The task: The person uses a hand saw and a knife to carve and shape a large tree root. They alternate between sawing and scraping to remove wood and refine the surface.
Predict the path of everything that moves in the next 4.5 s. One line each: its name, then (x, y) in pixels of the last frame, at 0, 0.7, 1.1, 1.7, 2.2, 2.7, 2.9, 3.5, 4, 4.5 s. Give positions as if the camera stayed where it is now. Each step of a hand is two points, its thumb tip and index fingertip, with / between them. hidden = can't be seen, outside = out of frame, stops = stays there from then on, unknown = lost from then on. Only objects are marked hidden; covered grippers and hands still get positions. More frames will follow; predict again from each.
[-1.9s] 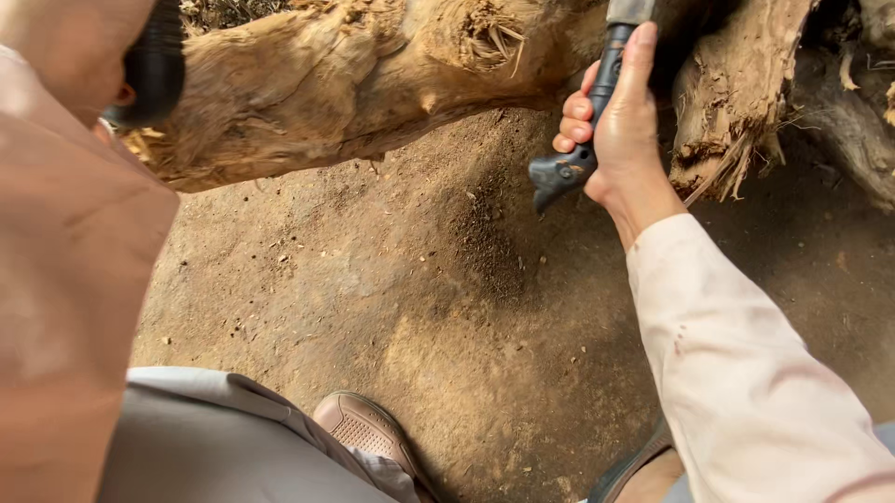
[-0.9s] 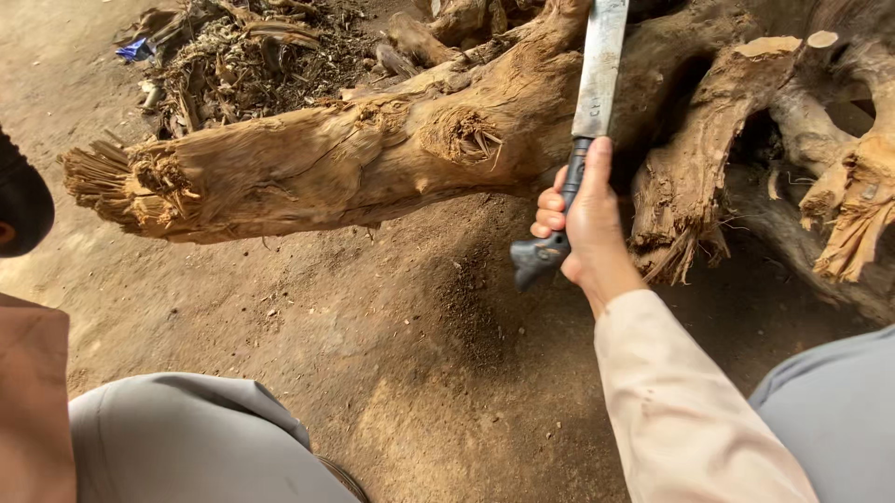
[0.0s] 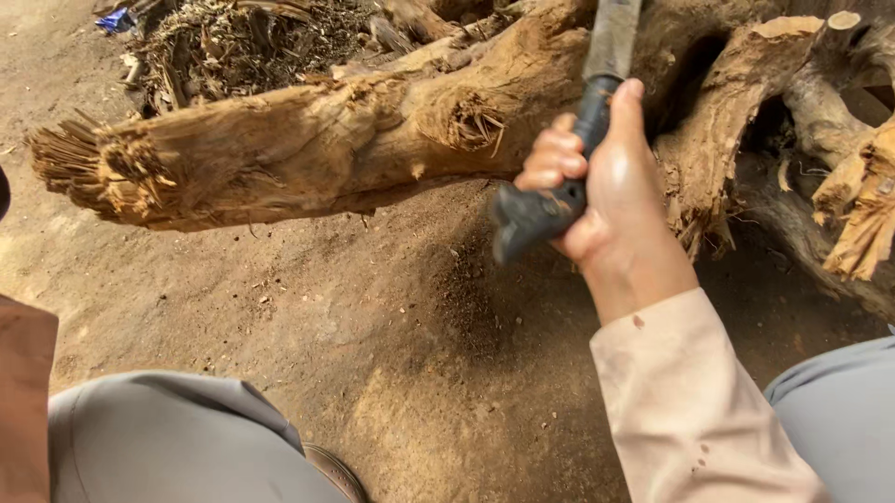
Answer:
orange and black folding saw: (3, 193) (45, 27) (44, 21) outside outside outside outside outside outside outside
machete with black handle: (615, 25) (750, 79) (643, 92) (732, 19) outside (735, 10) outside (611, 78) (612, 90) (612, 72)
left hand: (62, 87)/(72, 91) (163, 159)/(154, 169) (169, 146)/(146, 170) (145, 139)/(121, 160) (154, 142)/(135, 165) (142, 152)/(125, 191) (64, 230)/(61, 266) (21, 230)/(29, 267) (48, 210)/(47, 244) (153, 119)/(141, 124)
right hand: (639, 104)/(579, 145) (753, 169)/(670, 197) (675, 166)/(619, 210) (759, 104)/(685, 157) (812, 87)/(733, 143) (757, 111)/(691, 161) (842, 65)/(734, 127) (657, 128)/(613, 186) (642, 139)/(607, 196) (651, 123)/(615, 177)

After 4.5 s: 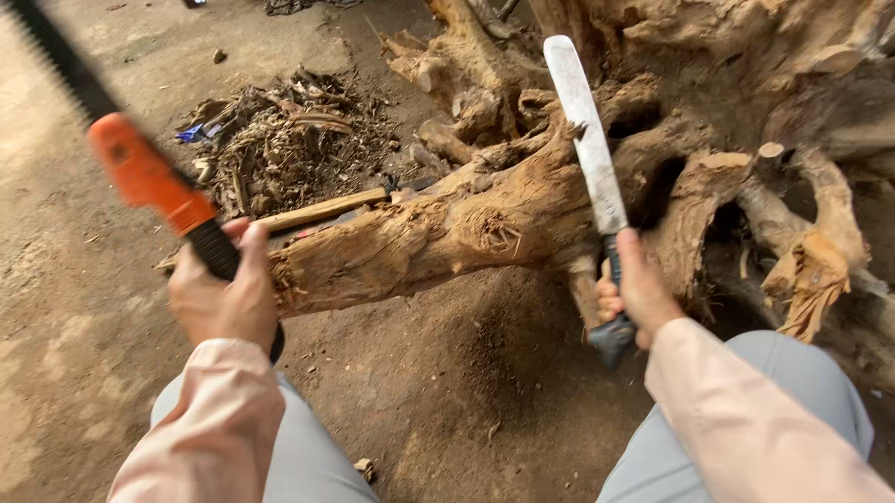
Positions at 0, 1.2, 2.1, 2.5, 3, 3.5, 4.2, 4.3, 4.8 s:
orange and black folding saw: (129, 161) (73, 136) (164, 128) (189, 135) (230, 160) (249, 162) (251, 163) (255, 163) (271, 162)
machete with black handle: (601, 182) (649, 118) (698, 126) (583, 178) (628, 171) (568, 191) (770, 42) (785, 43) (785, 9)
left hand: (254, 231)/(241, 233) (222, 221)/(189, 208) (276, 219)/(252, 205) (289, 220)/(272, 207) (311, 237)/(297, 232) (322, 240)/(309, 241) (326, 239)/(312, 240) (328, 239)/(315, 241) (340, 237)/(326, 247)
right hand: (636, 220)/(611, 262) (654, 190)/(625, 234) (713, 193)/(664, 231) (622, 217)/(606, 262) (663, 217)/(639, 262) (602, 224)/(594, 267) (750, 93)/(722, 137) (757, 60)/(731, 94) (736, 79)/(711, 128)

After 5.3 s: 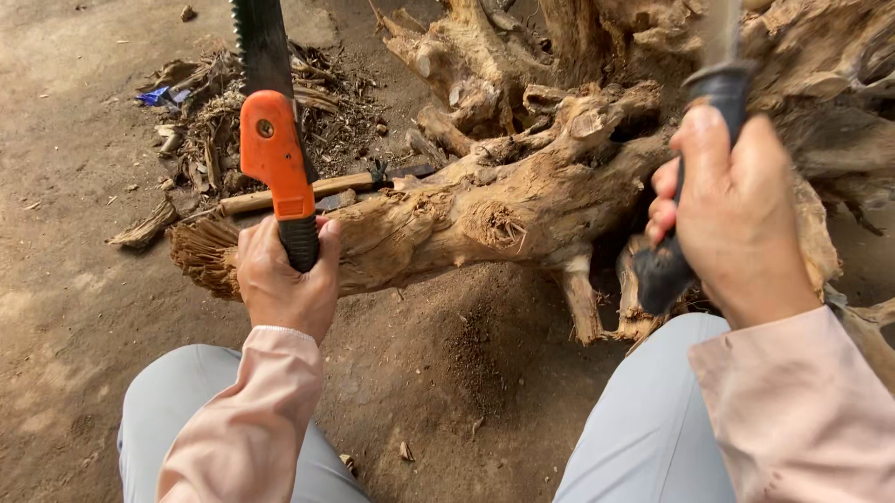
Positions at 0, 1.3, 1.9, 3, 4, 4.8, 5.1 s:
orange and black folding saw: (270, 138) (265, 152) (280, 154) (232, 148) (192, 151) (174, 155) (178, 150)
machete with black handle: (722, 31) (673, 94) (594, 146) (684, 15) (626, 109) (557, 55) (627, 101)
left hand: (336, 226)/(320, 228) (336, 238)/(313, 240) (341, 237)/(318, 236) (324, 229)/(304, 229) (301, 217)/(286, 226) (296, 216)/(276, 224) (297, 215)/(277, 223)
right hand: (684, 139)/(673, 169) (663, 211)/(653, 228) (595, 225)/(584, 255) (726, 62)/(732, 99) (669, 130)/(708, 140) (631, 111)/(660, 104) (665, 130)/(704, 141)

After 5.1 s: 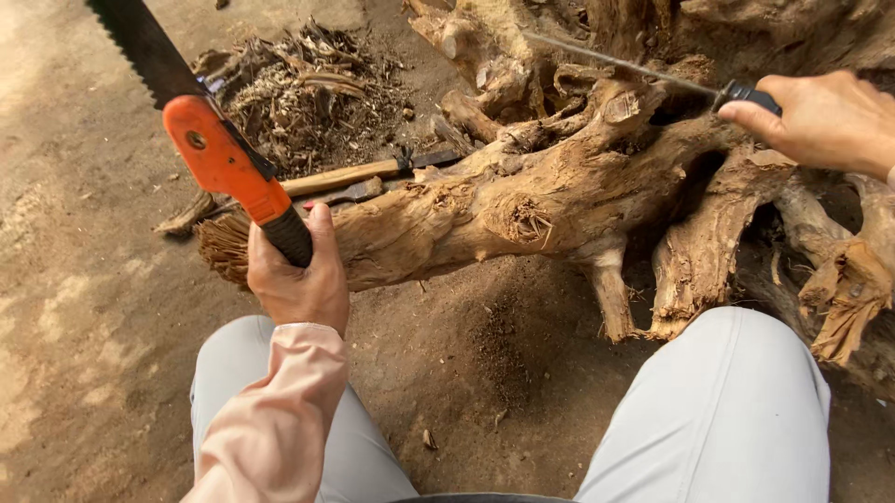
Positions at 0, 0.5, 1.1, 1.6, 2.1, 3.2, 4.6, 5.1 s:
orange and black folding saw: (206, 148) (205, 153) (204, 152) (203, 149) (203, 147) (205, 153) (186, 152) (192, 153)
machete with black handle: (671, 80) (605, 72) (622, 68) (586, 75) (558, 51) (568, 47) (638, 96) (606, 64)
left hand: (321, 209)/(302, 217) (321, 210)/(305, 220) (319, 210)/(303, 221) (320, 208)/(302, 219) (320, 206)/(300, 218) (322, 211)/(303, 222) (307, 215)/(290, 234) (310, 213)/(293, 233)
right hand: (715, 112)/(760, 122) (698, 118)/(721, 118) (695, 114)/(730, 113) (694, 123)/(724, 124) (681, 118)/(717, 106) (678, 113)/(712, 108) (713, 143)/(754, 148) (711, 130)/(746, 135)

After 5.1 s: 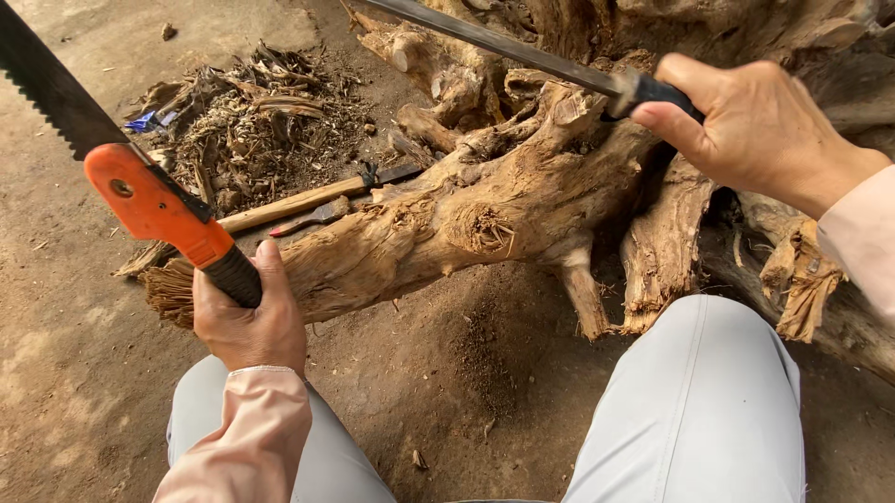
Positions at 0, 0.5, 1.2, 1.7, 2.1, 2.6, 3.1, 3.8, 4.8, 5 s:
orange and black folding saw: (134, 196) (149, 193) (143, 187) (145, 183) outside outside (52, 184) (127, 217) (132, 224) (127, 224)
machete with black handle: (552, 64) (480, 86) (532, 83) (796, 26) (651, 180) (780, 66) (821, 122) (476, 49) (605, 59) (553, 33)
left hand: (268, 243)/(254, 265) (276, 241)/(258, 255) (276, 236)/(261, 251) (277, 236)/(260, 251) (114, 280)/(106, 307) (165, 272)/(161, 298) (226, 233)/(220, 249) (266, 255)/(247, 267) (282, 258)/(262, 250) (282, 257)/(262, 250)
right hand: (659, 121)/(694, 122) (604, 133)/(641, 117) (642, 121)/(668, 116) (811, 43)/(764, 82) (729, 182)/(691, 220) (747, 105)/(683, 159) outside/(827, 59) (514, 108)/(539, 131) (637, 85)/(684, 98) (613, 80)/(657, 81)

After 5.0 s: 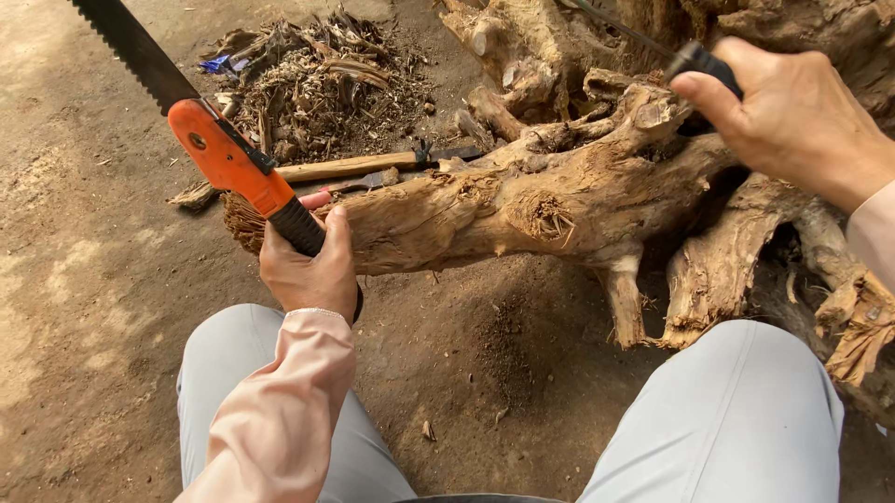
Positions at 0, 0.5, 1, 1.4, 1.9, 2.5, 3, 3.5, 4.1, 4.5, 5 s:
machete with black handle: (643, 39) (658, 68) (694, 76) (609, 64) (572, 56) (559, 46) (652, 51) (652, 61) (621, 84) (673, 105) (768, 99)
right hand: (697, 95)/(741, 105) (724, 115)/(761, 128) (727, 118)/(774, 139) (694, 136)/(737, 124) (671, 132)/(711, 112) (652, 129)/(694, 116) (697, 110)/(733, 110) (710, 107)/(758, 120) (703, 139)/(744, 141) (723, 139)/(767, 156) (780, 133)/(806, 178)

